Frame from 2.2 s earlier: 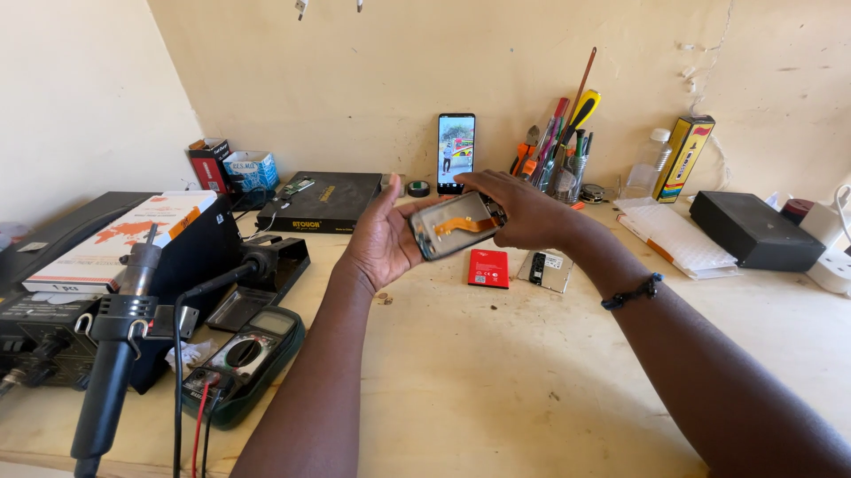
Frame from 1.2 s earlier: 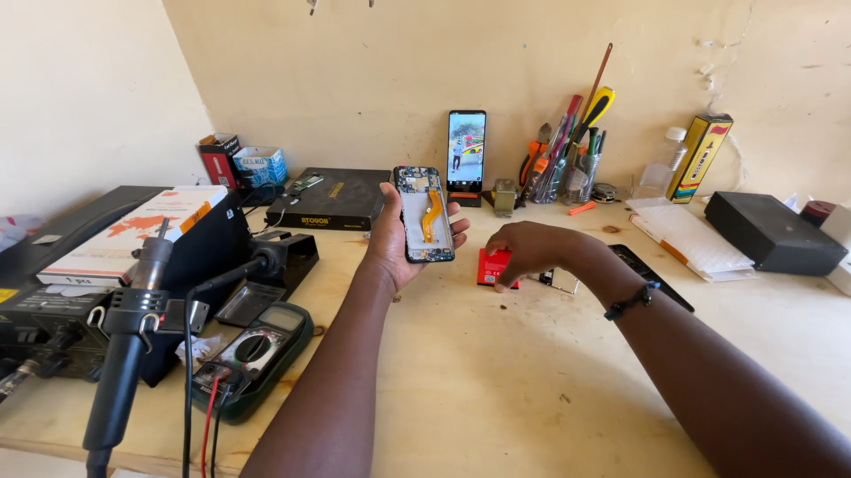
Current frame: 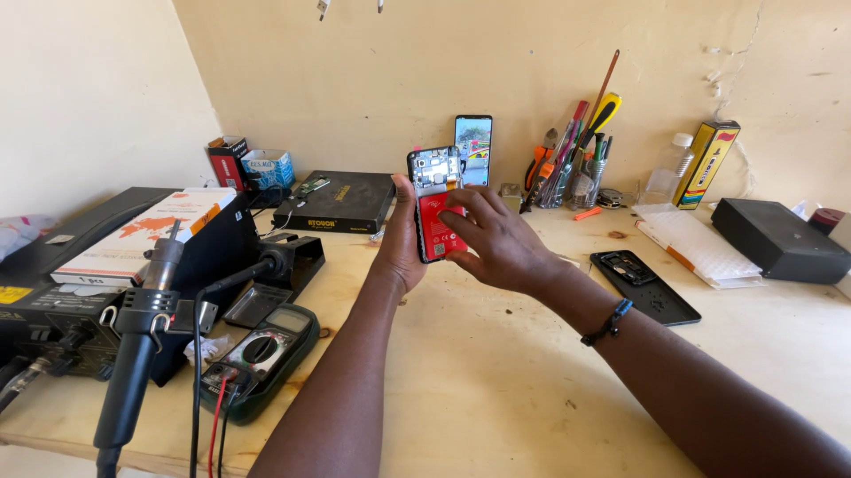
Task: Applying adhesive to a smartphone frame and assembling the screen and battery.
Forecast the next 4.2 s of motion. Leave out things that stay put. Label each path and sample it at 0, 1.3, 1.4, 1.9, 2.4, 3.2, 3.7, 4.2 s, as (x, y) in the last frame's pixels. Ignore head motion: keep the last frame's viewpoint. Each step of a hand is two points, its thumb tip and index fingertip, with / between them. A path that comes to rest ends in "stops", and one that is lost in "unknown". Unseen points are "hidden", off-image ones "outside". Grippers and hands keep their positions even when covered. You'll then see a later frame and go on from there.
open smartphone frame: (440, 202) (419, 210) (419, 210) (407, 206) (422, 202) (439, 200) stops
red phone battery: (443, 224) (453, 194) (459, 187) (430, 215) (433, 230) (441, 217) stops
left hand: (392, 175)/(450, 177) (385, 178)/(430, 185) (382, 174)/(432, 184) (373, 175)/(423, 173) (378, 170)/(434, 166) (391, 170)/(455, 161) (395, 171)/(466, 167) (397, 187)/(457, 202)
right hand: (446, 253)/(438, 217) (477, 213)/(467, 194) (485, 205)/(482, 185) (435, 248)/(437, 209) (439, 265)/(429, 203) (433, 246)/(438, 204) stops

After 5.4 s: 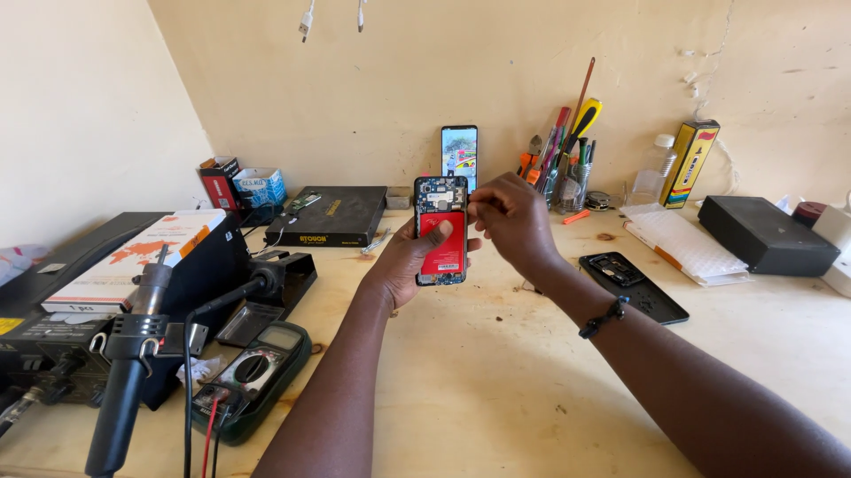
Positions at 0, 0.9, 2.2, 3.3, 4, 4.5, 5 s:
open smartphone frame: (440, 231) (429, 233) (513, 183) (510, 176) (507, 172) (472, 236) (459, 246)
red phone battery: (441, 243) (433, 239) hidden hidden hidden (480, 235) (467, 243)
left hand: (455, 222)/(459, 208) (437, 215)/(437, 210) (472, 231)/(459, 238) (462, 229)/(444, 233) (459, 245)/(445, 237) (390, 248)/(393, 250) (392, 252)/(394, 259)
right hand: (474, 207)/(473, 203) (474, 218)/(470, 218) (522, 185)/(518, 180) (518, 184)/(514, 169) (512, 187)/(509, 167) (485, 261)/(472, 227) (477, 264)/(459, 235)

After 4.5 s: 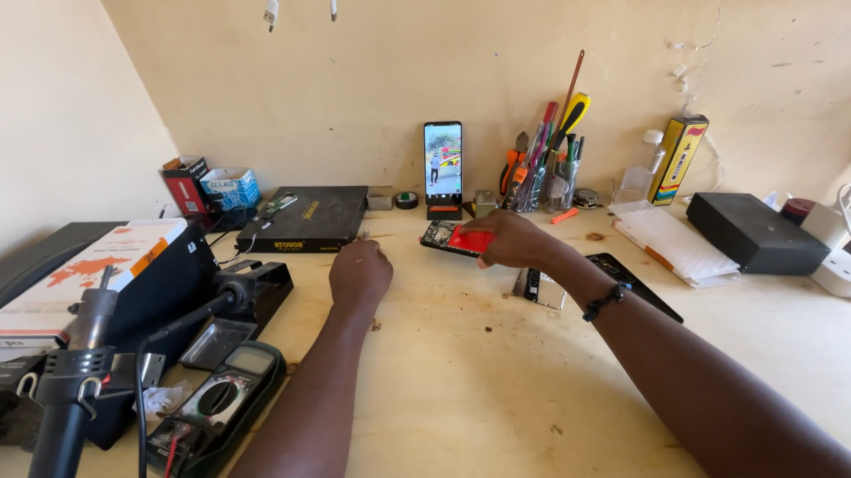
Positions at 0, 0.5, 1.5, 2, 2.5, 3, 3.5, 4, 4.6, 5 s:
open smartphone frame: (463, 240) (450, 251) stops
red phone battery: (472, 240) (459, 248) stops
small metal transformer block: (485, 203) (485, 203) (485, 203) (485, 203) (485, 203) (482, 205) (471, 244) (435, 257) (448, 225) (444, 231)
left hand: (376, 252)/(379, 254) (379, 256)/(380, 263) (377, 258)/(380, 266) (376, 256)/(379, 268) (384, 253)/(385, 262) (381, 253)/(384, 258) (414, 209)/(448, 240) (413, 217)/(427, 239) (374, 238)/(383, 240) (372, 238)/(379, 238)
right hand: (476, 266)/(462, 229) (468, 268)/(449, 238) (459, 265)/(445, 244) (510, 207)/(504, 190) (498, 213)/(496, 183) (493, 212)/(483, 187) (485, 261)/(465, 234) (438, 288)/(433, 233) (459, 246)/(439, 204) (456, 246)/(429, 211)

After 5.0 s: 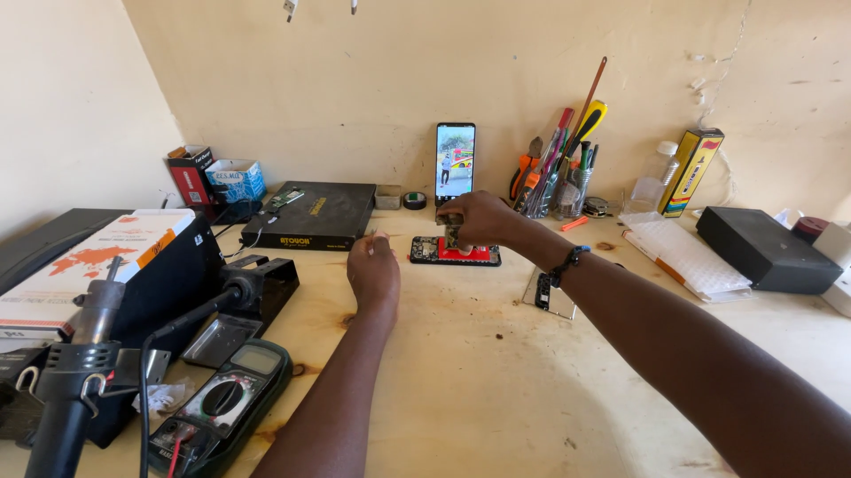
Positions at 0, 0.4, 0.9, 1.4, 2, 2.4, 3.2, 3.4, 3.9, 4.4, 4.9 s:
black plastic motherboard cover: (614, 284) (614, 284) (614, 284) (614, 284) (614, 284) (614, 284) (614, 294) (613, 274) (504, 285) (490, 286) (491, 285)
left hand: (381, 236)/(386, 237) (383, 237)/(388, 237) (381, 235)/(384, 237) (382, 239)/(382, 241) (421, 243)/(420, 240) (435, 255)/(433, 250) (455, 271)/(456, 264) (461, 269)/(463, 263) (497, 276)/(495, 283) (484, 280)/(486, 289) (485, 280)/(488, 285)
right hand: (465, 248)/(438, 211) (463, 249)/(435, 211) (462, 254)/(435, 211) (516, 227)/(508, 193) (610, 259)/(619, 258) (607, 265)/(610, 269) (605, 277)/(610, 274) (603, 261)/(614, 256) (526, 255)/(522, 254) (567, 144)/(558, 136) (570, 107)/(567, 110)

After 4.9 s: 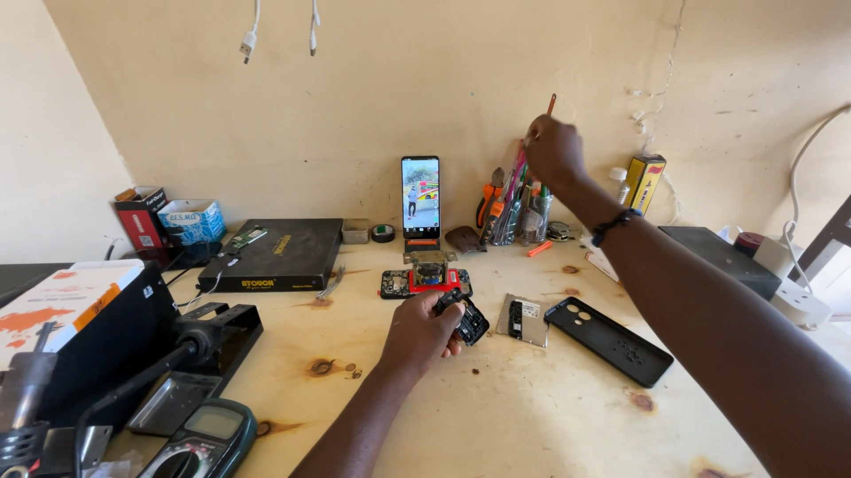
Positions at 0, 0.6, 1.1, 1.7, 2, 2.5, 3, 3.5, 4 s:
black plastic motherboard cover: (463, 317) (446, 342) (442, 345) (423, 322) (425, 329) (430, 327) (427, 326) (440, 338) (435, 337)
pink toothbrush: (517, 175) (531, 270) (520, 323) (537, 311) (513, 314) (507, 311) (516, 306) (509, 312) (512, 304)
left hand: (457, 311)/(460, 315) (448, 338)/(448, 315) (447, 337)/(450, 316) (426, 314)/(426, 289) (430, 322)/(429, 296) (435, 319)/(434, 296) (433, 318)/(431, 289) (442, 328)/(443, 298) (437, 327)/(443, 302)
right hand: (526, 138)/(524, 141) (529, 192)/(510, 180) (463, 317)/(457, 305) (473, 317)/(463, 316) (457, 317)/(448, 322) (455, 312)/(446, 316) (469, 308)/(458, 306) (460, 315)/(453, 318) (473, 307)/(453, 303)

